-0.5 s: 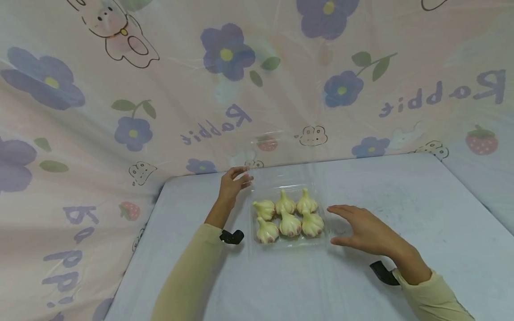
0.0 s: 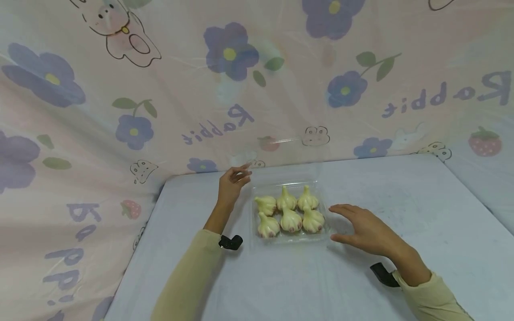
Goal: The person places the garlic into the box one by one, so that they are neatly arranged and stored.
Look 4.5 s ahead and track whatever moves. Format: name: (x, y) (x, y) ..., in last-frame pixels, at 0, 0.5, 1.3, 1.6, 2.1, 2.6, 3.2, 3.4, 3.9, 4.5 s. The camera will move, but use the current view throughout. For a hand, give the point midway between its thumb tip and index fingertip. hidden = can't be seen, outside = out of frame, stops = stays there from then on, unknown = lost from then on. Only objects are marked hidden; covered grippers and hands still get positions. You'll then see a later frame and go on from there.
left hand: (250, 176) (252, 179) (247, 182) (246, 192) (254, 223) (258, 236) (255, 223) (255, 222) (255, 223) (256, 217)
right hand: (334, 225) (342, 170) (336, 173) (337, 184) (342, 217) (342, 229) (338, 215) stops

